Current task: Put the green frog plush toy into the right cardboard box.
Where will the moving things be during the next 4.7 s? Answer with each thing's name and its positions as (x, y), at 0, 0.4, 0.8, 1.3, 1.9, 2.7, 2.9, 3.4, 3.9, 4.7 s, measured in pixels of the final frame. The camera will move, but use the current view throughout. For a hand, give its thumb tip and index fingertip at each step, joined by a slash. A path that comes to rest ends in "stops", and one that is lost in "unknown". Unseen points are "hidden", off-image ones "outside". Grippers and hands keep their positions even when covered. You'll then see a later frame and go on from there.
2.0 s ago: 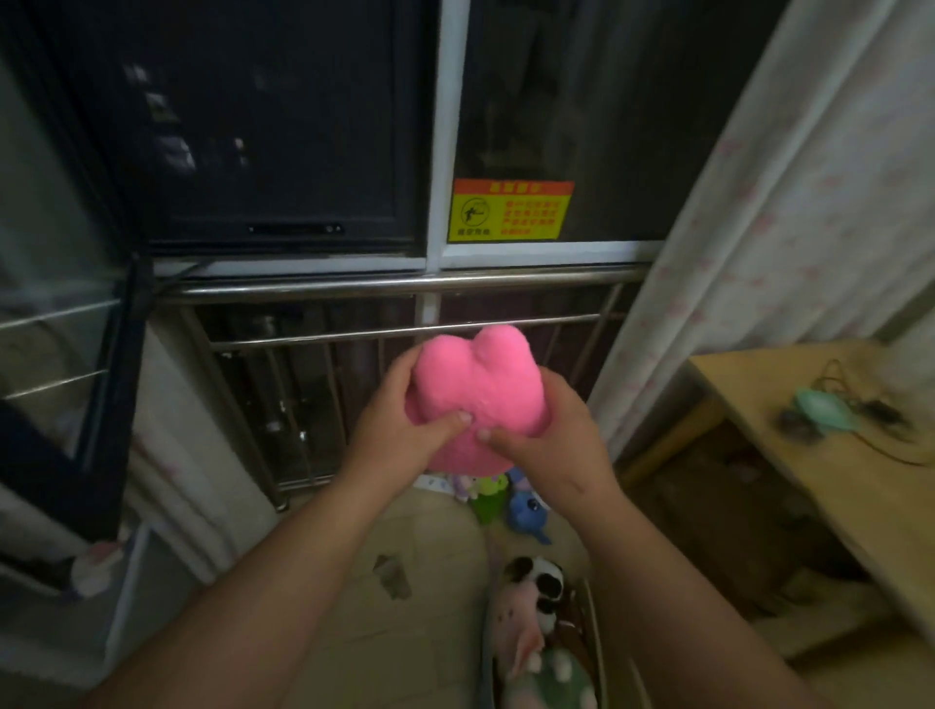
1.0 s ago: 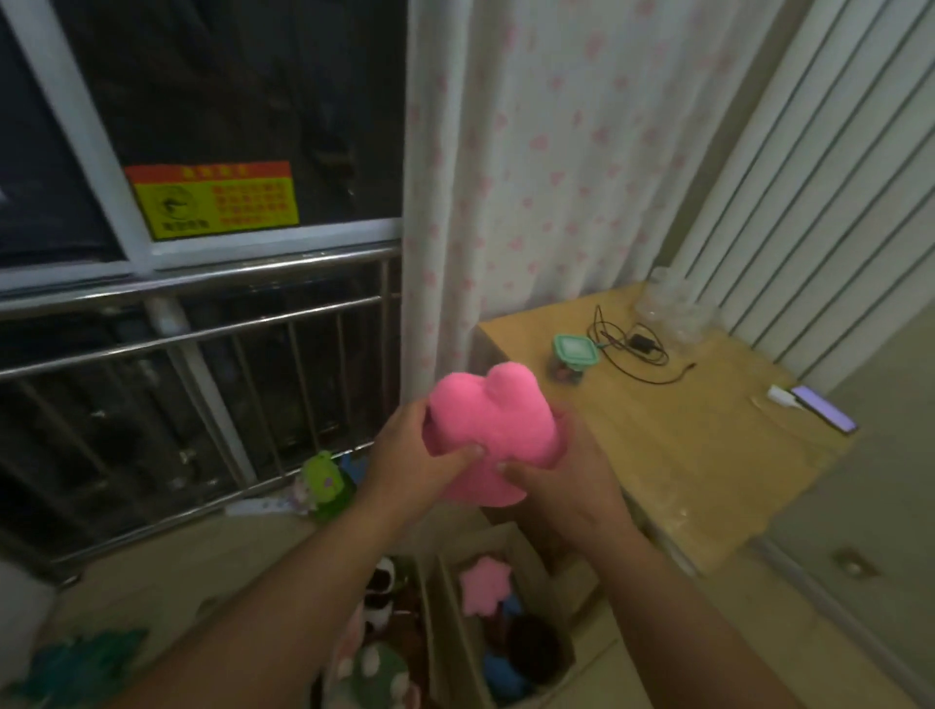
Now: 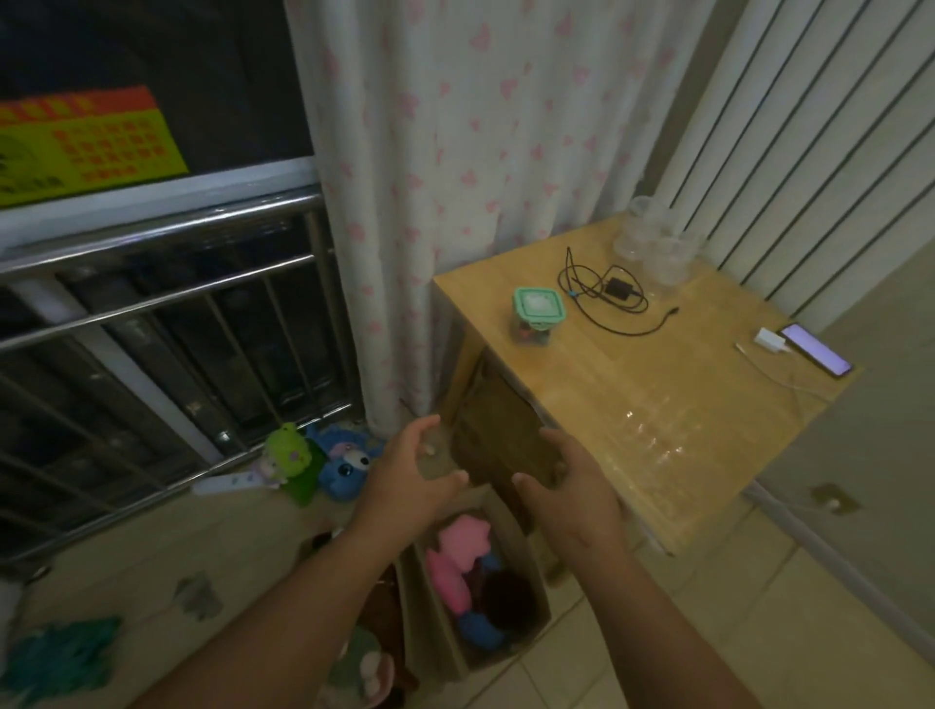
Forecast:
left hand: (467, 472)/(438, 417) (432, 473)/(404, 418) (328, 507)/(285, 440) (47, 553)/outside outside (30, 390)/(14, 343) (67, 372)/(58, 332) (103, 323)/(108, 295) (208, 391)/(210, 371) (279, 453)/(276, 432)
right hand: (513, 473)/(540, 425) (477, 469)/(496, 418) (400, 487)/(410, 434) (187, 516)/(208, 449) outside (81, 400)/(116, 362) (125, 384)/(155, 353) (141, 337)/(166, 318) (225, 396)/(239, 383) (271, 464)/(299, 449)

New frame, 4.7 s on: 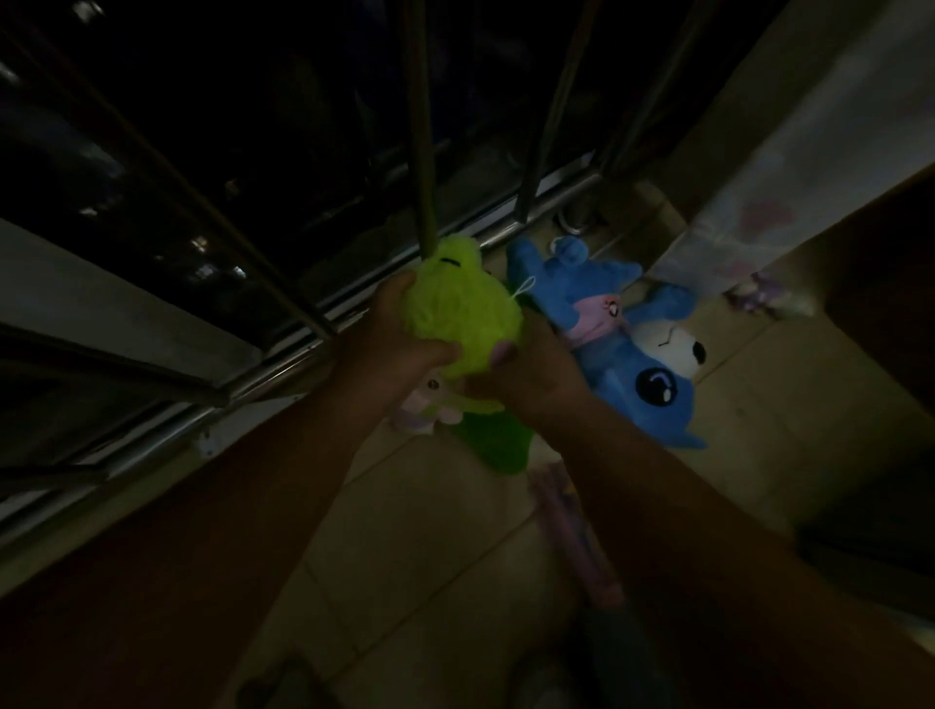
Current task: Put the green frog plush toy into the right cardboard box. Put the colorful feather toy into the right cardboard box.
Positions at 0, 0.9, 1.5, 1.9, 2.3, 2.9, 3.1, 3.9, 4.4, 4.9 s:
green frog plush toy: (459, 319) hidden hidden hidden hidden hidden hidden hidden outside outside

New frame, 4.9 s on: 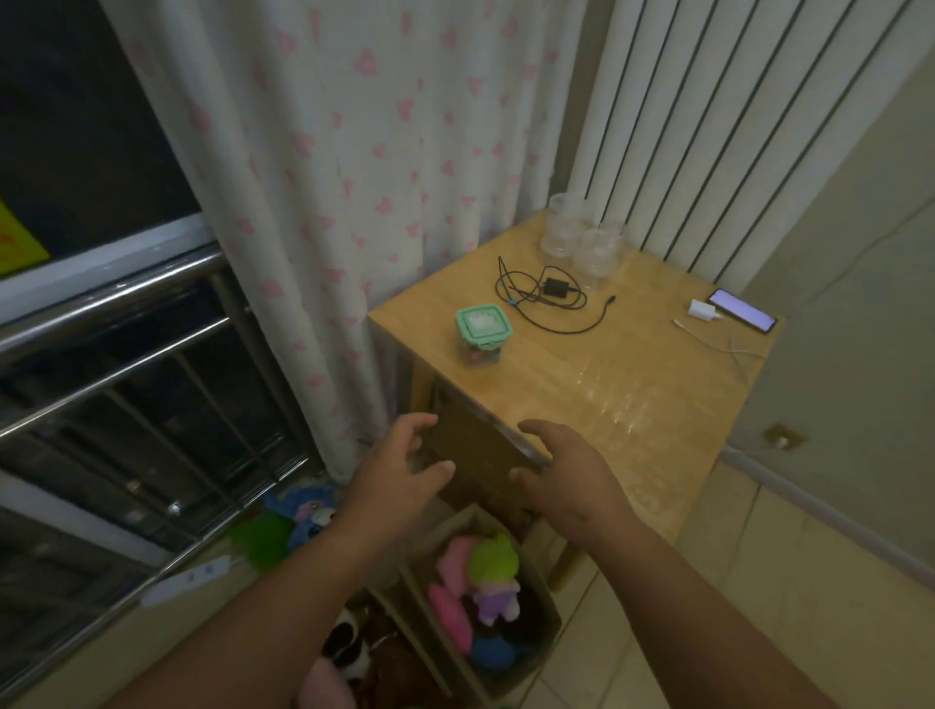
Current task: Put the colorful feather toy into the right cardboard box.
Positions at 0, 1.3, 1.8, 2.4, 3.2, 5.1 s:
colorful feather toy: (299, 603) (299, 603) (299, 603) (299, 603) (299, 603) (242, 551)
left hand: (455, 462)/(445, 419) (208, 503)/(195, 443) (56, 638)/(28, 569) outside (187, 549)/(182, 529) (225, 558)/(229, 552)
right hand: (513, 467)/(519, 417) (324, 524)/(340, 452) (189, 617)/(208, 523) (5, 567)/(35, 499) (219, 554)/(232, 530) unknown

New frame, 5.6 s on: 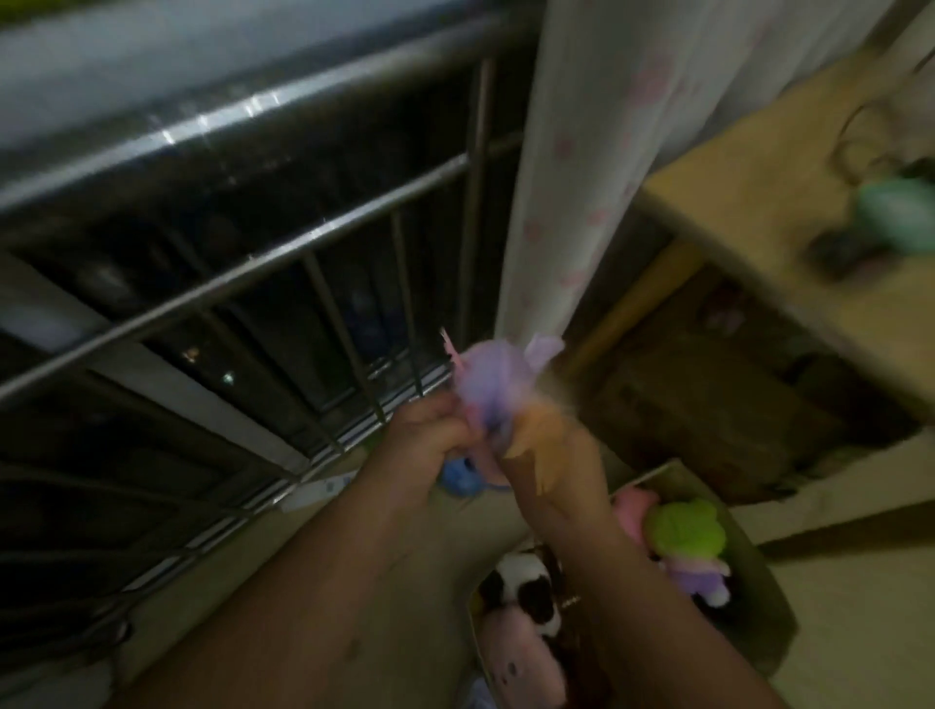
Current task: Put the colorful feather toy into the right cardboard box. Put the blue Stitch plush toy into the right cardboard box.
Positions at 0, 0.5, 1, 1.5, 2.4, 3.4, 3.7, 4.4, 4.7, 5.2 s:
colorful feather toy: (505, 405) (585, 356) hidden hidden hidden (685, 630) stops
left hand: (473, 435)/(492, 417) (563, 357)/(551, 358) unknown

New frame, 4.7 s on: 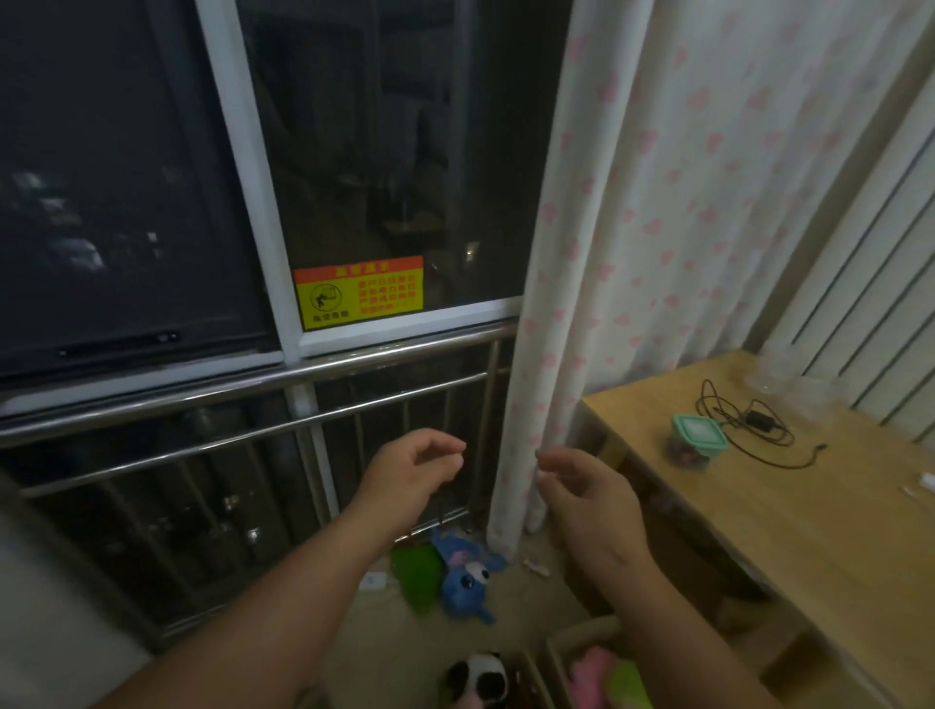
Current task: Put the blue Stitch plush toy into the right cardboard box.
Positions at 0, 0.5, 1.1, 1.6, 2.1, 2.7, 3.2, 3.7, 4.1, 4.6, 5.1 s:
blue Stitch plush toy: (466, 575) (466, 575) (466, 575) (466, 575) (458, 562) (460, 565) (467, 520) (499, 428) (523, 359) (522, 332) (461, 325)
left hand: (458, 459)/(468, 448) (398, 430)/(408, 423) (455, 417)/(460, 412) (462, 516)/(463, 506) (455, 572)/(454, 556) (454, 586)/(456, 561) (462, 548)/(462, 517) (491, 441)/(496, 420) (510, 380)/(519, 338) (516, 361)/(516, 307) (455, 362)/(459, 308)
right hand: (540, 469)/(536, 450) (471, 449)/(475, 431) (499, 433)/(502, 423) (480, 528)/(483, 521) (467, 568)/(478, 561) (455, 554)/(478, 555) (465, 518)/(488, 512) (499, 428)/(528, 421) (521, 356)/(564, 350) (522, 330)/(573, 309) (460, 334)/(505, 309)

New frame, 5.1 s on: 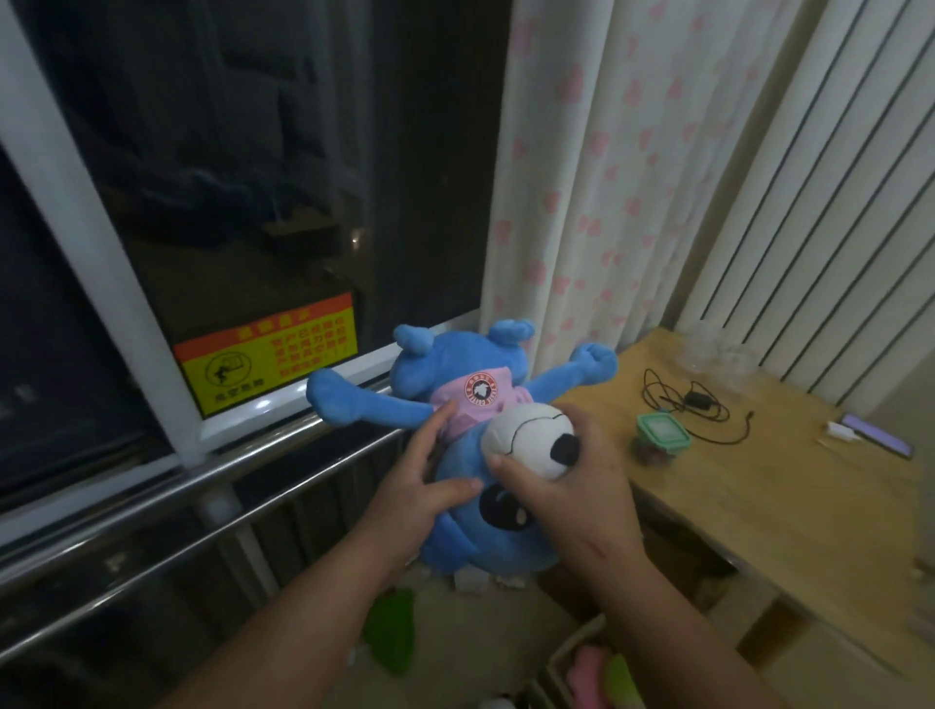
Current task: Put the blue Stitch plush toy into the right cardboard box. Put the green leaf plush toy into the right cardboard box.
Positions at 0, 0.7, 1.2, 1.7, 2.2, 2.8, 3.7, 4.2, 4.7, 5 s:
blue Stitch plush toy: (482, 439) (849, 684) outside outside (811, 604) (658, 659) (618, 687) (646, 687) stops
left hand: (481, 491)/(464, 404) (692, 628)/(659, 504) outside/(893, 564) (865, 640)/(805, 536) (726, 619)/(705, 556) (635, 685)/(618, 644) (601, 690)/(592, 682) (613, 680)/(603, 672) (633, 610)/(626, 598) (683, 544)/(674, 531)
right hand: (491, 459)/(544, 412) (737, 620)/(794, 552) outside (923, 635)/outside (761, 612)/(771, 575) (648, 679)/(654, 654) (602, 693)/(607, 678) (625, 674)/(625, 661) (661, 593)/(656, 586) (729, 539)/(723, 527)

